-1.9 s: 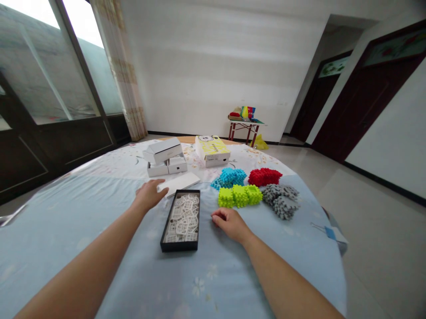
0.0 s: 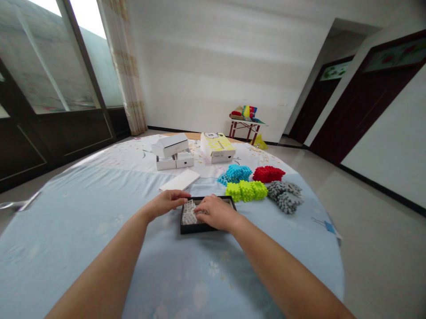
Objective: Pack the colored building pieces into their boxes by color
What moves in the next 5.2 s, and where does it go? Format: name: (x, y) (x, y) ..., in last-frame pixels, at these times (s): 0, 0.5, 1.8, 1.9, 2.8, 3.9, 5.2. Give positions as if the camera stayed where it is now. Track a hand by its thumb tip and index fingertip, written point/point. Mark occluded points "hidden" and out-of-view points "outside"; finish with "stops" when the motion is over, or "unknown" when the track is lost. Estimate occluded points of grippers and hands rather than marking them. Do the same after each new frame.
flat white lid: (180, 182) (180, 182) (182, 182) (182, 182) (214, 202) (211, 208) (210, 210)
left hand: (189, 200)/(191, 198) (189, 202)/(192, 198) (177, 195)/(167, 184) (177, 195)/(166, 184) (190, 216)/(197, 188) (193, 221)/(197, 198) (177, 188)/(176, 189)
right hand: (198, 217)/(195, 214) (210, 211)/(207, 208) (238, 198)/(235, 197) (238, 200)/(235, 198) (245, 189)/(240, 190) (229, 209)/(227, 195) (234, 241)/(224, 201)

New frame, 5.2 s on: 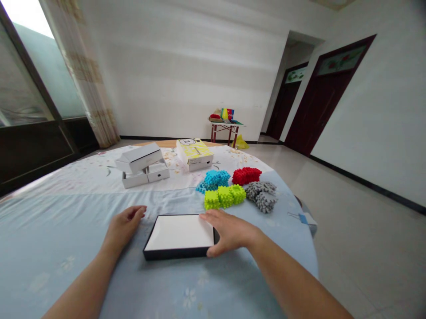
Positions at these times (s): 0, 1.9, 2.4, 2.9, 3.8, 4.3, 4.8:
black box of white pieces: (182, 238) (261, 168) stops
flat white lid: (181, 232) (261, 164) stops
right hand: (212, 260)/(200, 215) (262, 169)/(269, 168) (254, 155)/(253, 155) (187, 224)/(184, 226) (183, 238)/(178, 239) stops

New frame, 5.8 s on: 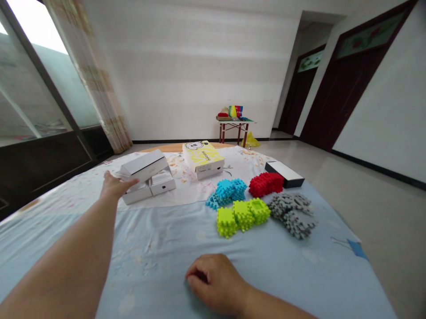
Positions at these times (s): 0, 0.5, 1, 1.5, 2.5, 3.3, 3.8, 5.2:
wide white box tray: hidden hidden hidden (172, 257) (179, 255) (189, 279) (188, 279) (199, 271)
white box with gray interior: hidden hidden hidden (170, 242) (201, 201) (165, 229) (156, 231) (156, 230)
right hand: (194, 281)/(188, 285) (194, 280)/(188, 282) (193, 278)/(189, 284) (201, 266)/(191, 251) (221, 226)/(228, 200) (174, 212)/(183, 201) (185, 214)/(187, 203) (232, 249)/(229, 236)

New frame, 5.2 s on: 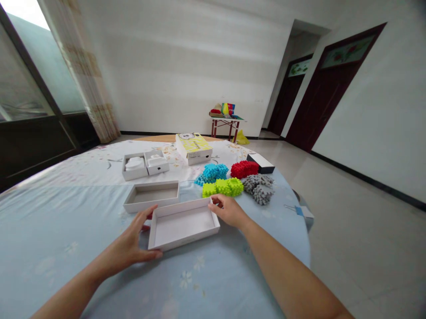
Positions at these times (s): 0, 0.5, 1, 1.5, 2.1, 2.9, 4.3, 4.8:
wide white box tray: (184, 224) (181, 226) (184, 224) (181, 227) (181, 227) (176, 231) stops
stack of lime green pieces: (210, 191) (210, 191) (210, 191) (210, 191) (210, 191) (210, 191) (210, 191) (203, 195)
left hand: (157, 249)/(156, 206) (154, 244)/(155, 207) (158, 246)/(157, 205) (151, 243)/(154, 209) (143, 196)/(144, 193) (138, 206)/(141, 204) (147, 207)/(150, 209) (146, 208)/(151, 212)
right hand: (209, 207)/(208, 200) (208, 208)/(207, 201) (210, 204)/(208, 200) (208, 207)/(206, 202) (207, 209)/(205, 203) (203, 213)/(201, 205) (208, 204)/(201, 183) (211, 205)/(202, 191)

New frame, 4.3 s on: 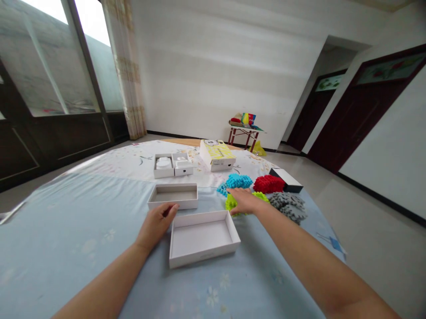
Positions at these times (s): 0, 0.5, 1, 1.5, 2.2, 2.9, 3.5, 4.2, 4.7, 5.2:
stack of lime green pieces: (232, 203) (232, 205) (232, 206) (233, 199) (201, 217) (190, 239) (187, 241) (182, 245) stops
lime green lattice piece: hidden hidden hidden hidden hidden (229, 207) (229, 207) (229, 206) (228, 205) (226, 193)
right hand: (232, 215)/(226, 191) (235, 216)/(226, 199) (236, 218)/(225, 202) (234, 209)/(228, 194) (203, 233)/(193, 206) (194, 249)/(186, 219) (188, 246)/(188, 231) (218, 206)/(214, 202) (232, 210)/(226, 204) (223, 203)/(222, 186)

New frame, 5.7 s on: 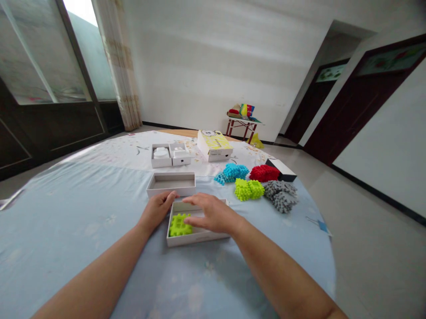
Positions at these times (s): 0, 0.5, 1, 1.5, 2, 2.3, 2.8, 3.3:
stack of lime green pieces: (242, 190) (244, 190) (243, 190) (242, 189) (219, 190) (202, 217) (199, 223) (201, 224)
left hand: (177, 194)/(180, 199) (177, 194)/(179, 198) (177, 193)/(179, 198) (177, 193)/(179, 197) (177, 194)/(180, 199) (177, 194)/(180, 199) (180, 196)/(182, 202) (181, 199)/(173, 210)
right hand: (187, 223)/(182, 202) (238, 186)/(238, 176) unknown

